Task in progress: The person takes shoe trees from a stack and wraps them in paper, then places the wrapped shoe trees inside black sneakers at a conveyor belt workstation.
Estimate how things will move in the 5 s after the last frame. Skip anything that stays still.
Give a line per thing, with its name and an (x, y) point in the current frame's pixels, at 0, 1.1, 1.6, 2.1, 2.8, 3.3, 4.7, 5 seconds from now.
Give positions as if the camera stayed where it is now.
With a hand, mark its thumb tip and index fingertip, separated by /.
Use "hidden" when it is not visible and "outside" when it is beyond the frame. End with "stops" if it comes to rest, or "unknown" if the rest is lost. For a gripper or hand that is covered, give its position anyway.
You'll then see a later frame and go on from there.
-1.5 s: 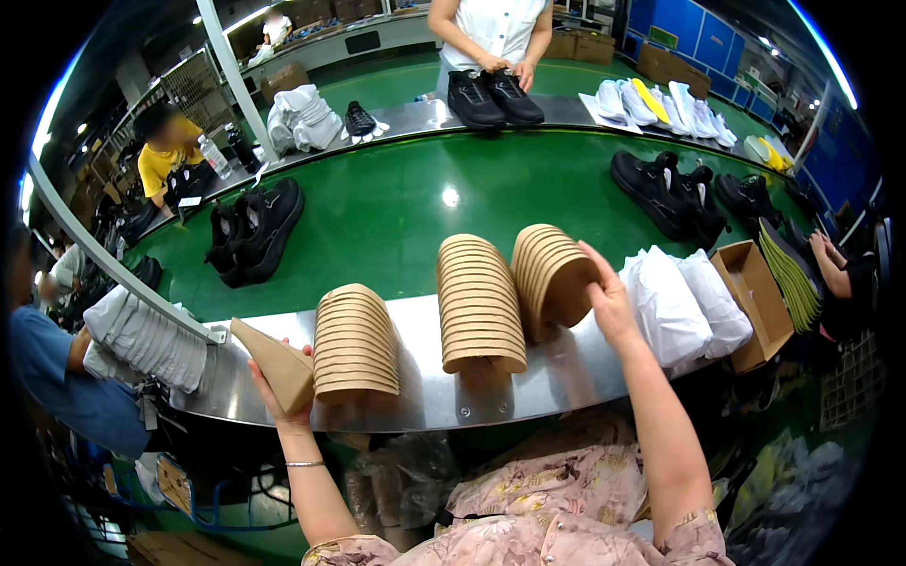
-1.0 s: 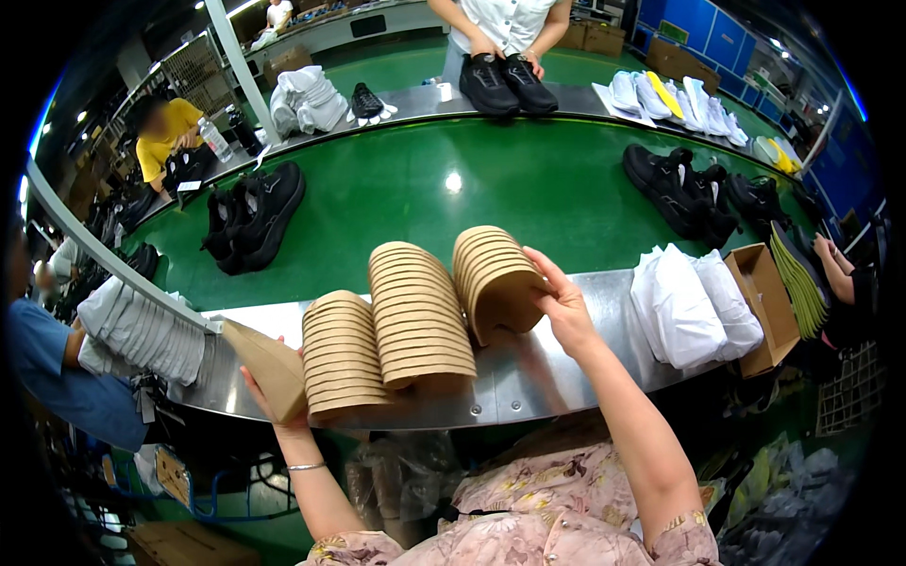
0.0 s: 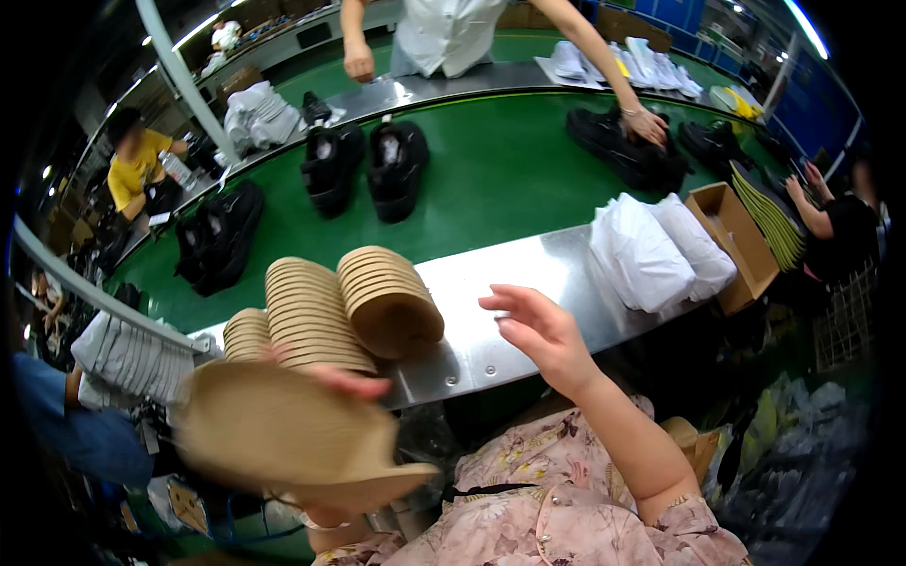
brown cardboard shoe tree: (290, 436) (636, 419) (635, 428) (668, 396) (671, 337) (673, 333) (638, 357) (639, 362)
white wrapping paper sheet: hidden (626, 528) (629, 526) (708, 485) (702, 442) (673, 420) (652, 433) (654, 433)
left hand: (294, 485)/(292, 350) (633, 397)/(627, 405) (638, 408)/(627, 415) (664, 382)/(657, 384) (651, 363)/(653, 362) (652, 371)/(659, 360) (619, 383)/(622, 384) (622, 382)/(628, 380)
right hand: (505, 330)/(492, 289) (607, 507)/(623, 503) (613, 514)/(618, 509) (725, 492)/(731, 471) (667, 436)/(661, 414) (658, 381)/(680, 352) (616, 417)/(660, 352) (622, 424)/(673, 356)

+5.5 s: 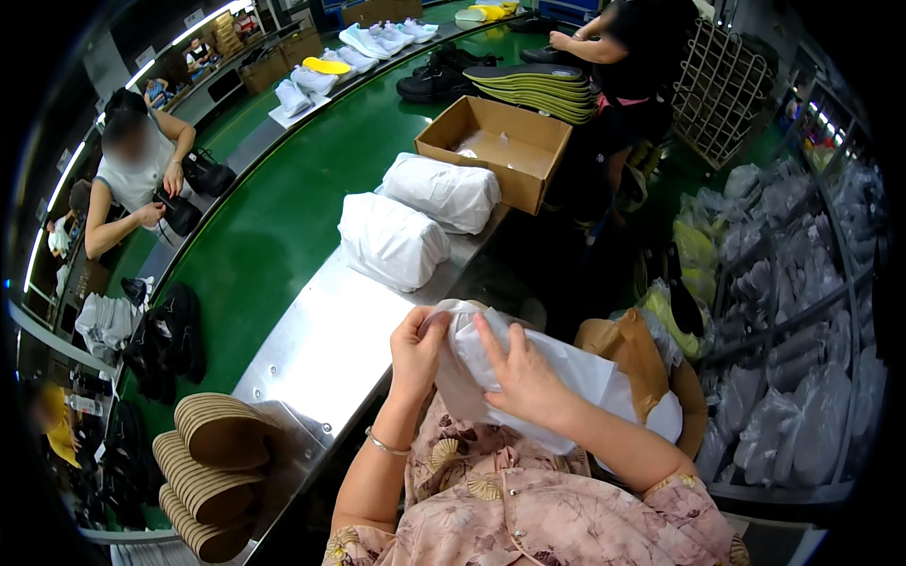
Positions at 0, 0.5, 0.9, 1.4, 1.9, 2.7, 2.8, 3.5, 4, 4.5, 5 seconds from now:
brown cardboard shoe tree: (467, 361) (460, 358) (446, 370) (456, 383) (455, 378) (456, 373) (454, 370) (477, 329) (447, 343) (369, 337) (323, 336)
white wrapping paper sheet: (510, 375) (501, 384) (485, 390) (490, 394) (482, 374) (475, 391) (473, 388) (477, 336) (448, 353) (369, 340) (323, 336)
left hand: (446, 318)/(448, 314) (429, 303)/(432, 306) (386, 314)/(394, 321) (406, 327)/(413, 337) (400, 324)/(410, 333) (404, 309)/(417, 319) (402, 303)/(414, 308) (464, 340)/(467, 321) (416, 352)/(451, 324) (350, 340)/(380, 313) (303, 342)/(332, 304)
right hand: (492, 394)/(483, 320) (469, 393)/(473, 310) (469, 412)/(484, 341) (472, 358)/(476, 343) (486, 373)/(490, 316) (470, 407)/(465, 323) (468, 404)/(466, 321) (523, 313)/(490, 316) (487, 312)/(468, 316) (429, 396)/(421, 331) (401, 353)/(412, 326)

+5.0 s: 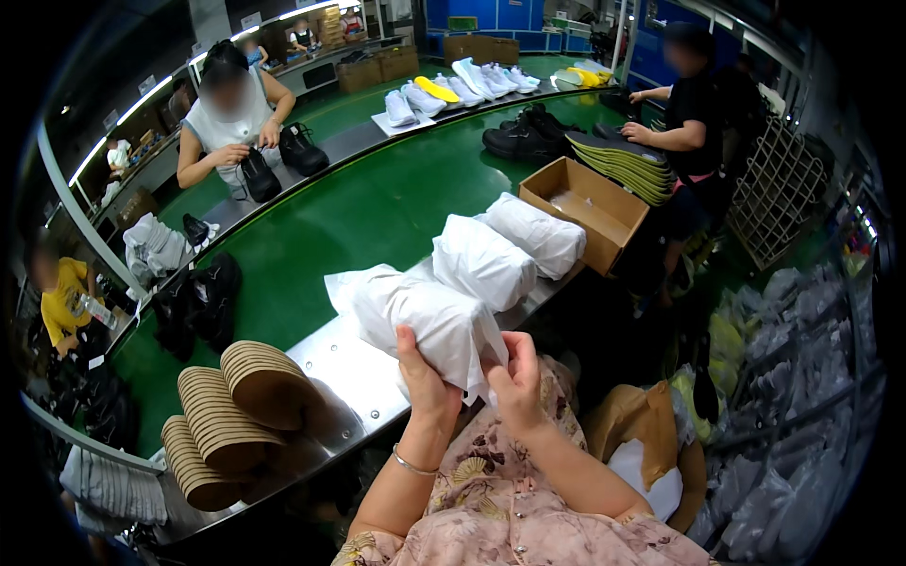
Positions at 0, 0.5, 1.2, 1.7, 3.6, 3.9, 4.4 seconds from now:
brown cardboard shoe tree: (425, 323) (424, 318) (425, 329) (390, 342) stops
white wrapping paper sheet: (425, 323) (424, 318) (425, 329) (387, 340) (395, 342) stops
brown cardboard shoe tree: hidden hidden hidden hidden (216, 483) (214, 480) (259, 520)
left hand: (398, 325)/(424, 301) (389, 321)/(423, 296) (392, 343)/(440, 314) (375, 350)/(398, 330) (202, 453)/(188, 423) (197, 453)/(190, 424) (184, 455)/(168, 426)
right hand: (483, 359)/(494, 340) (471, 351)/(477, 350) (478, 365)/(454, 328) (426, 397)/(449, 340) (250, 485)/(243, 480) (220, 480)/(221, 480) (286, 512)/(284, 511)

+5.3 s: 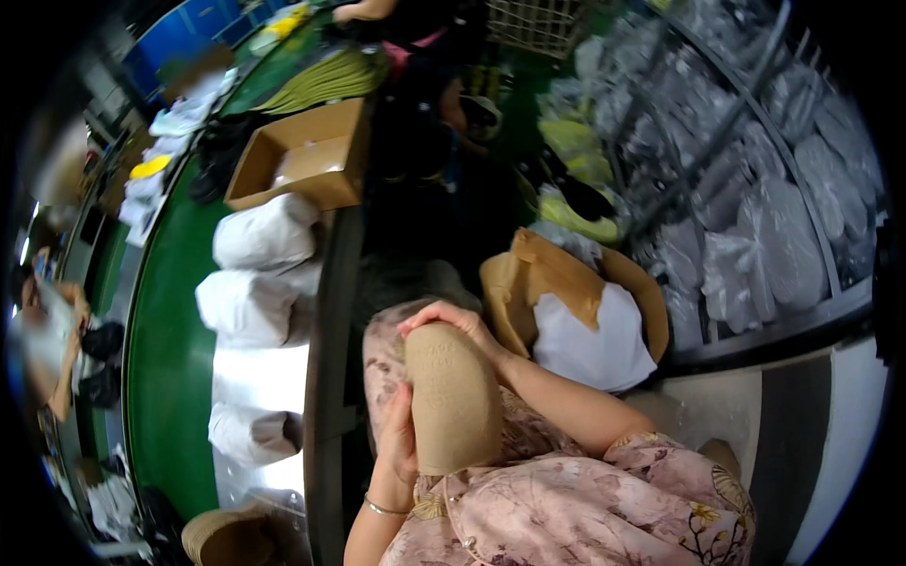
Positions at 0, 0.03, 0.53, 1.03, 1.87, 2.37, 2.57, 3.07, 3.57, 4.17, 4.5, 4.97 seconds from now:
brown cardboard shoe tree: (453, 399) (453, 396) (417, 387) (422, 384) (440, 368) (468, 340) (427, 322) (421, 359) (417, 369) (389, 337) (380, 344) (377, 347)
white wrapping paper sheet: (592, 337) (592, 337) (592, 337) (597, 337) (572, 332) (542, 296) (472, 280) (403, 338) (384, 363) (375, 328) (354, 368) (350, 398)
left hand: (399, 383)/(429, 374) (401, 382)/(425, 373) (374, 368)/(396, 358) (384, 362)/(399, 364) (412, 358)/(416, 360) (450, 336)/(453, 336) (438, 341)/(440, 335) (402, 347)/(420, 337) (397, 361)/(394, 343) (394, 358)/(380, 340) (380, 359)/(381, 346) (375, 362)/(376, 349)
right hand: (428, 340)/(420, 327) (438, 339)/(429, 323) (557, 365)/(561, 347) (574, 353)/(571, 351) (586, 319)/(577, 314) (537, 313)/(530, 301) (484, 356)/(483, 345) (435, 354)/(429, 316) (422, 335)/(420, 302) (341, 302)/(340, 272) (359, 364)/(327, 291) (342, 374)/(312, 289)

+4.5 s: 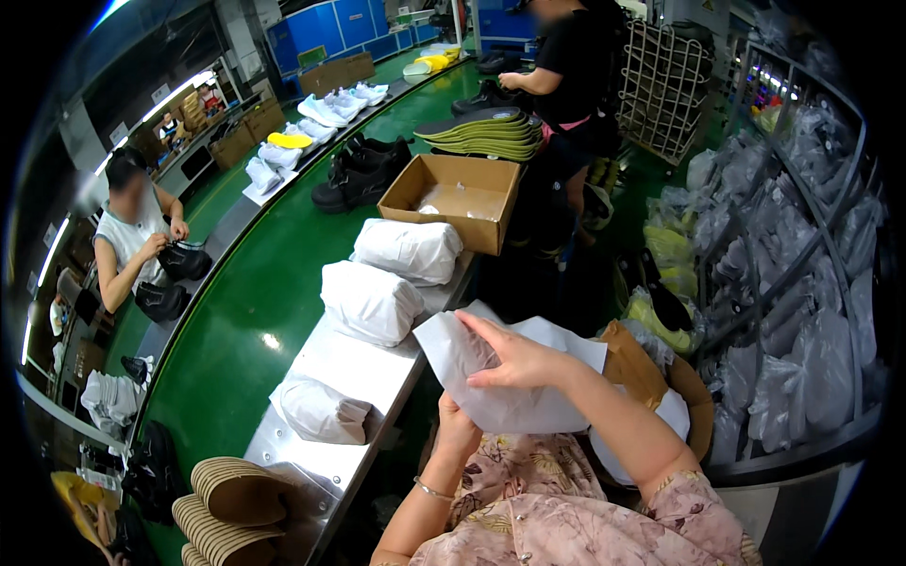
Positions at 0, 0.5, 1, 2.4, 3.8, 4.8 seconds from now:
brown cardboard shoe tree: (488, 375) (489, 376) (500, 306) (418, 324) (367, 277) (316, 190)
white wrapping paper sheet: (507, 375) (504, 388) (504, 314) (426, 338) (364, 277) (310, 186)
left hand: (482, 388)/(487, 377) (481, 388)/(486, 377) (480, 367)/(459, 338) (409, 327)/(438, 311) (357, 299)/(387, 271) (328, 187)/(342, 197)
right hand: (472, 383)/(461, 316) (463, 385)/(449, 310) (466, 290)/(521, 227) (466, 387)/(466, 333) (445, 266)/(415, 268) (333, 212)/(361, 180)

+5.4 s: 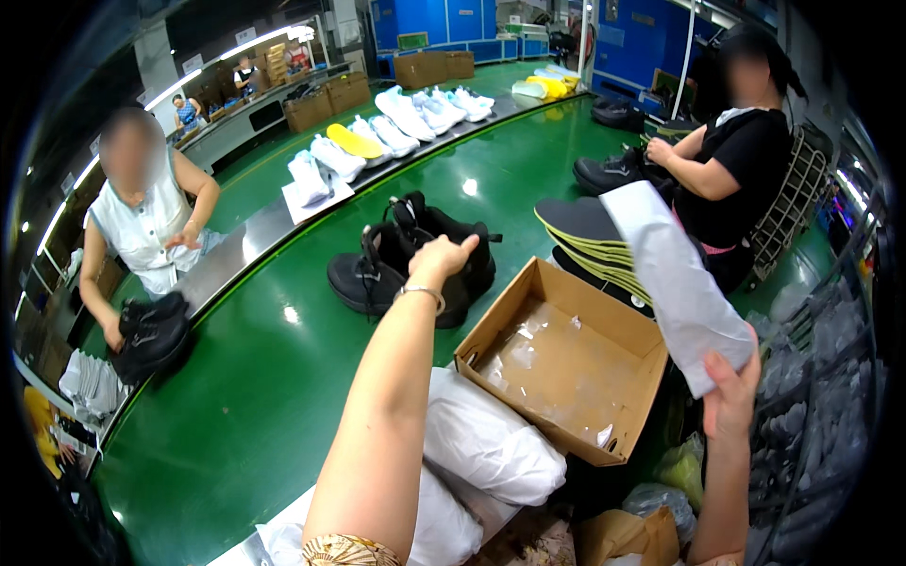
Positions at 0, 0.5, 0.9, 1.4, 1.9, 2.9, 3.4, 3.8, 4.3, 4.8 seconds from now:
brown cardboard shoe tree: (287, 543) (287, 543) (287, 543) (287, 543) (287, 543) (287, 543) (327, 545) (266, 432) (220, 391) (223, 376)
white wrapping paper sheet: (287, 543) (287, 543) (287, 543) (287, 543) (287, 543) (287, 543) (327, 545) (266, 432) (220, 391) (223, 376)
brown cardboard shoe tree: (682, 290) (533, 286) (292, 350) (270, 360) (267, 359) (248, 388) (243, 401) hidden hidden hidden
white wrapping paper sheet: (682, 290) (533, 286) (292, 350) (270, 360) (267, 359) (248, 388) (243, 401) hidden hidden hidden
black sneaker: (450, 241) (354, 303) (296, 402) (313, 397) (299, 403) (268, 420) (216, 503) stops
black sneaker: (382, 283) (293, 335) (243, 423) (224, 446) stops
left hand: (477, 240)/(444, 239) (370, 303)/(343, 315) (291, 386)/(276, 390) (284, 335)/(276, 328) (274, 341)/(269, 339) (260, 341)/(255, 340) (196, 377)/(175, 355) (164, 423)/(202, 388) (138, 367)/(182, 352) (155, 358)/(186, 351)
right hand: (712, 356)/(727, 316) (582, 343)/(609, 283) (323, 355)/(342, 309) (275, 356)/(291, 318) (286, 384)/(287, 352) (257, 388)/(251, 358) outside (271, 550)/(285, 509) (185, 450)/(222, 409) (203, 423)/(213, 379)

